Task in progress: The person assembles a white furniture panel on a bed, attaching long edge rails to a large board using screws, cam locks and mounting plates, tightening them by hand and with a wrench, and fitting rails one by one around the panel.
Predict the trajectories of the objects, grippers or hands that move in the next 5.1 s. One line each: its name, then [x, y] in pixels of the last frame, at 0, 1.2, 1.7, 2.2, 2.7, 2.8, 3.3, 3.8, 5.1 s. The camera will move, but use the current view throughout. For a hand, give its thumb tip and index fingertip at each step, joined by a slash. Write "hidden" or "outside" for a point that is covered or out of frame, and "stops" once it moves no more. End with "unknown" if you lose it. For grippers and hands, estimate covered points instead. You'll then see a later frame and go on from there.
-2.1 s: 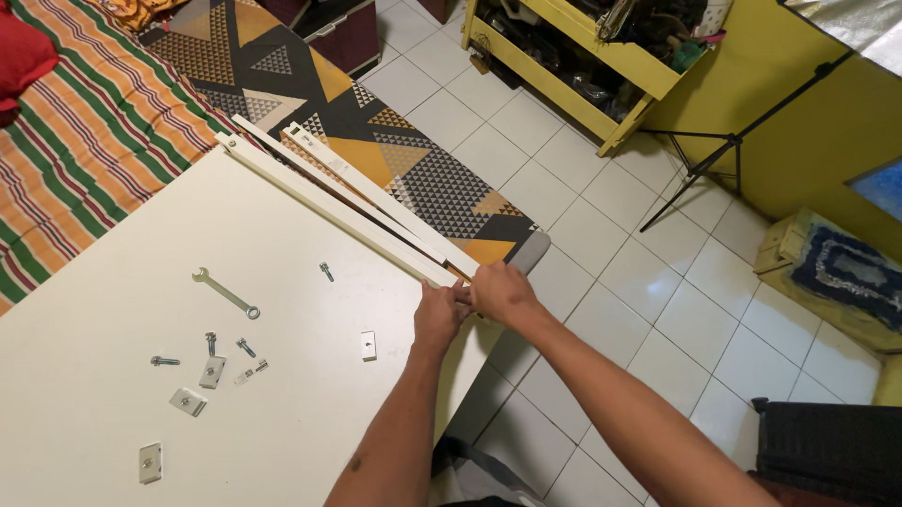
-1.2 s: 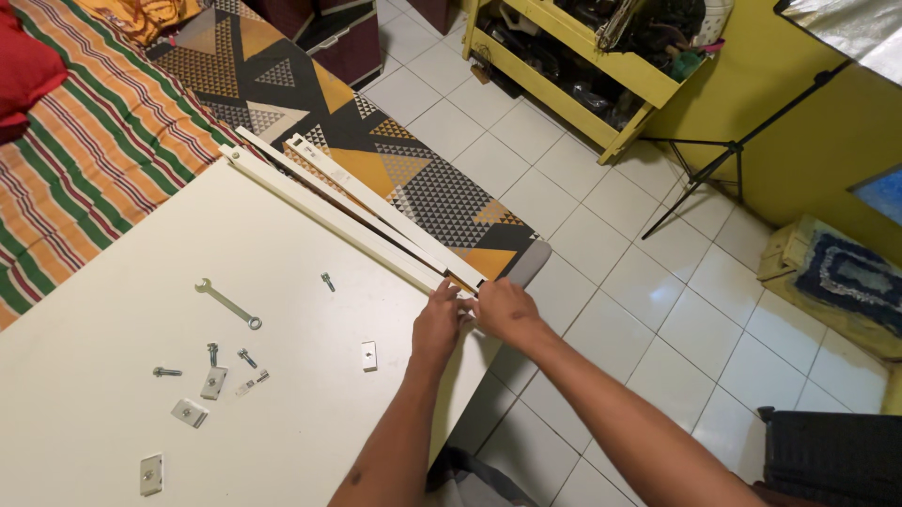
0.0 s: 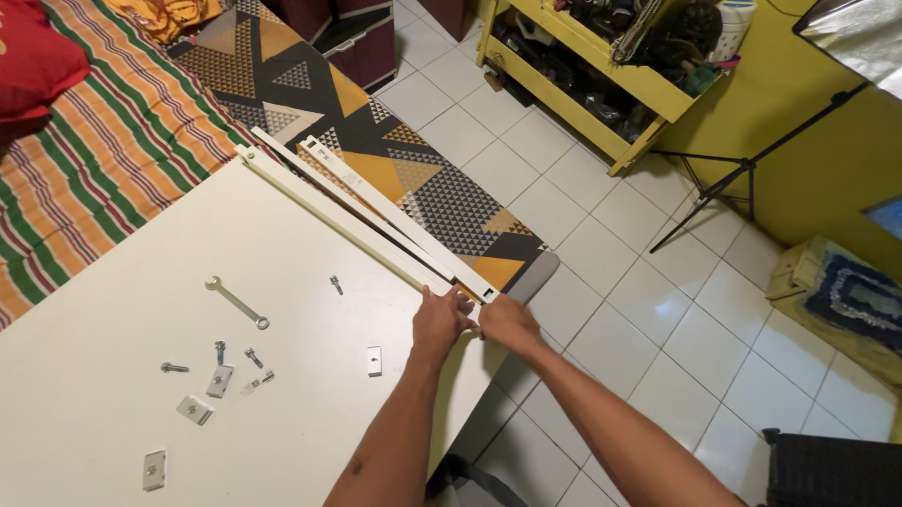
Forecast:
small metal Allen key: hidden [483, 318] [481, 313] [478, 306] [470, 295] [458, 281] [357, 198] [268, 146] [246, 143]
left hand: [475, 325]/[467, 298] [473, 324]/[465, 297] [472, 324]/[467, 301] [475, 324]/[467, 301] [481, 326]/[469, 304] [475, 319]/[470, 306] [368, 233]/[364, 226] [285, 179]/[266, 181] [259, 164]/[255, 160]
right hand: [481, 318]/[487, 326] [487, 305]/[487, 319] [479, 319]/[491, 328] [490, 318]/[482, 312] [491, 304]/[476, 293] [477, 277]/[472, 266] [373, 190]/[375, 189] [272, 135]/[270, 130] [250, 142]/[243, 140]

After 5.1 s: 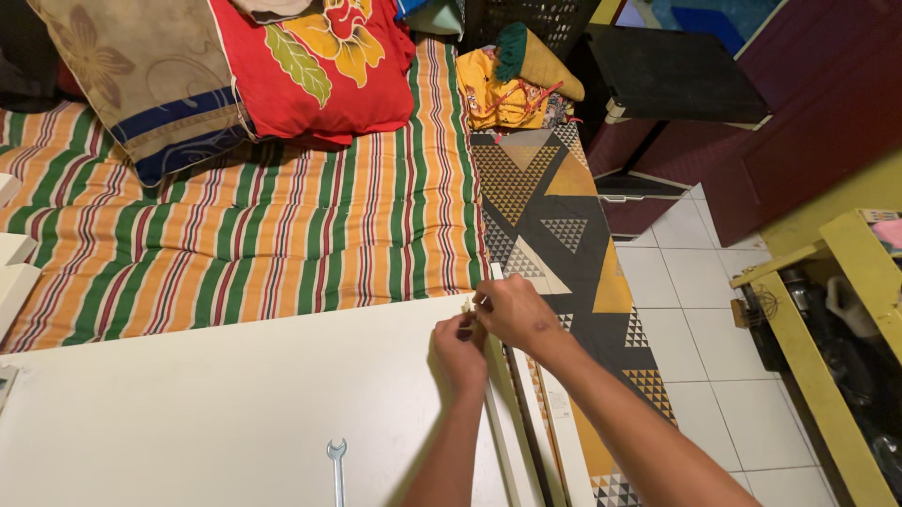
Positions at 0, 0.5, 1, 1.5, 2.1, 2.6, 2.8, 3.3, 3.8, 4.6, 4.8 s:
right hand: [483, 308]/[477, 298] [471, 302]/[494, 303] [483, 329]/[482, 310] [484, 290]/[498, 298] [476, 319]/[489, 308] [484, 288]/[490, 294] [481, 312]/[498, 308] [481, 326]/[485, 303] [485, 296]/[492, 296] [488, 308]/[493, 306] [486, 293]/[494, 297]

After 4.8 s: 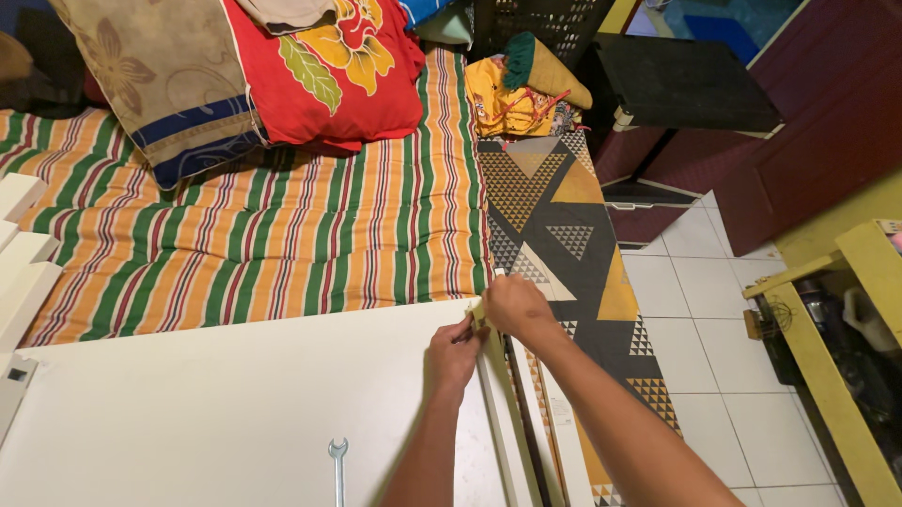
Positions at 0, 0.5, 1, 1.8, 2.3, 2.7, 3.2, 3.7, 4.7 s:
right hand: [490, 298]/[498, 302] [474, 304]/[495, 318] [486, 324]/[480, 317] [474, 300]/[492, 316] [485, 315]/[489, 309] [476, 301]/[482, 317] [482, 292]/[490, 294] [485, 313]/[491, 314] [479, 302]/[503, 305]

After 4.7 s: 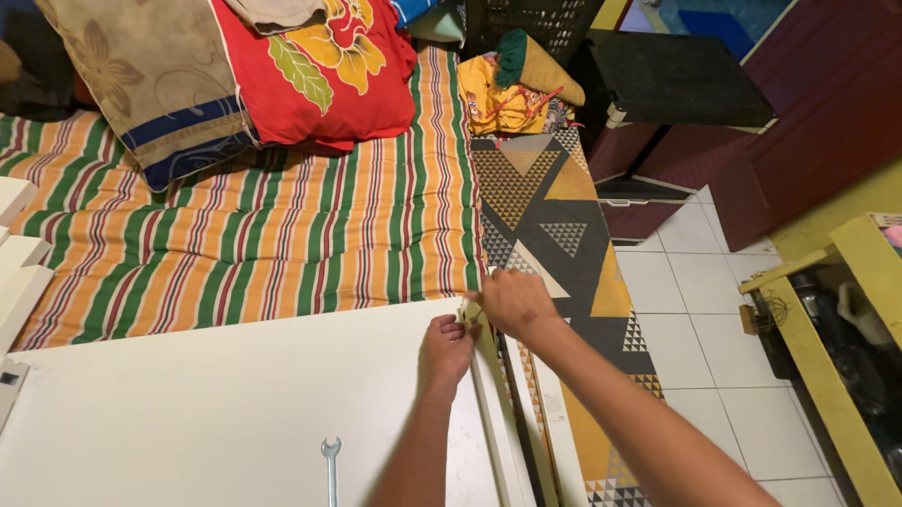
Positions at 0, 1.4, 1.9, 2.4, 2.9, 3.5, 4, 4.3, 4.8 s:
left hand: [479, 325]/[456, 318] [473, 325]/[453, 319] [473, 325]/[454, 318] [477, 323]/[453, 318] [493, 355]/[463, 331] [528, 487]/[476, 423] [510, 477]/[475, 447] [515, 488]/[471, 447] outside
right hand: [475, 298]/[500, 301] [480, 291]/[500, 305] [469, 303]/[489, 320] [485, 307]/[490, 308] [470, 300]/[498, 304] [475, 312]/[488, 330] [487, 302]/[497, 319] [530, 320]/[522, 337] [492, 488]/[520, 465]

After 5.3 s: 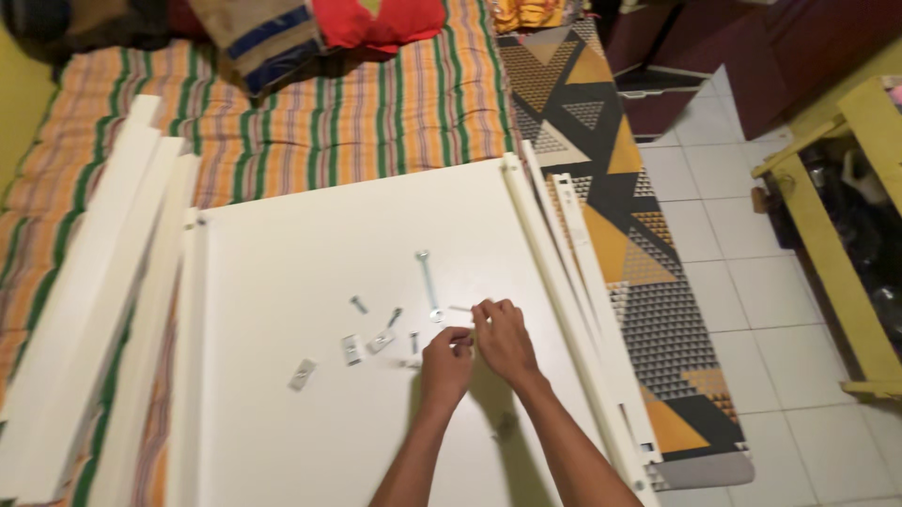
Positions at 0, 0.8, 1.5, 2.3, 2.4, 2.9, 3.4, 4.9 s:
small metal Allen key: [461, 308] [456, 345] stops
white rail with label: [599, 303] [599, 312] [586, 293] [433, 179] [423, 183] [394, 169] [378, 178] [395, 183]
white rail: [571, 275] [571, 275] [571, 275] [571, 275] [571, 275] hidden hidden [599, 259]
left hand: [460, 340]/[467, 331] [515, 375]/[520, 361] [576, 323]/[579, 318] [366, 265]/[371, 261] [340, 264]/[343, 260] [329, 250]/[322, 217] [372, 251]/[358, 212] [556, 261]/[549, 245]
right hand: [478, 310]/[480, 314] [578, 299]/[581, 296] [595, 305]/[608, 306] [440, 183]/[442, 175] [421, 182]/[425, 177] [395, 167]/[395, 160] [395, 175]/[393, 167] [598, 262]/[607, 265]

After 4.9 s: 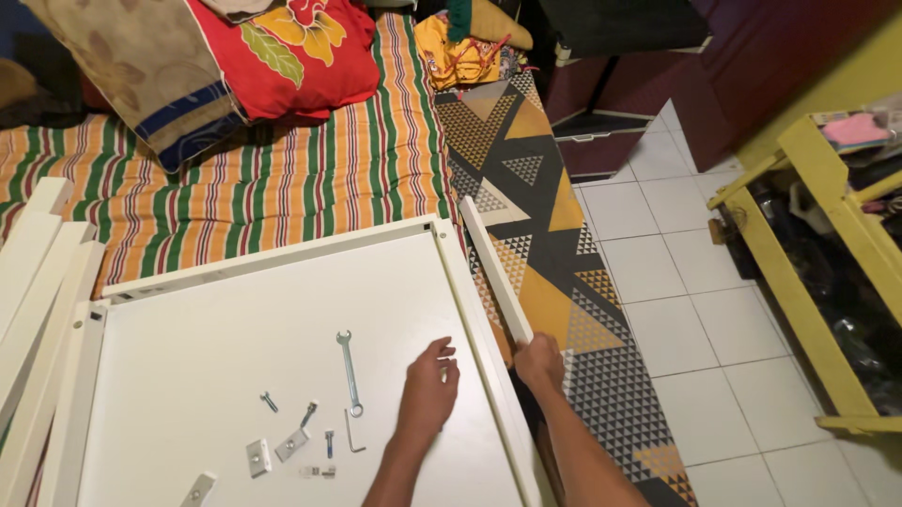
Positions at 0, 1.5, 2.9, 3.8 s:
white rail: [523, 334] outside outside outside
metal mounting plate: [199, 490] [199, 490] [199, 490] outside
left hand: [453, 361]/[448, 339] outside outside outside
right hand: [519, 340]/[530, 341] outside outside outside

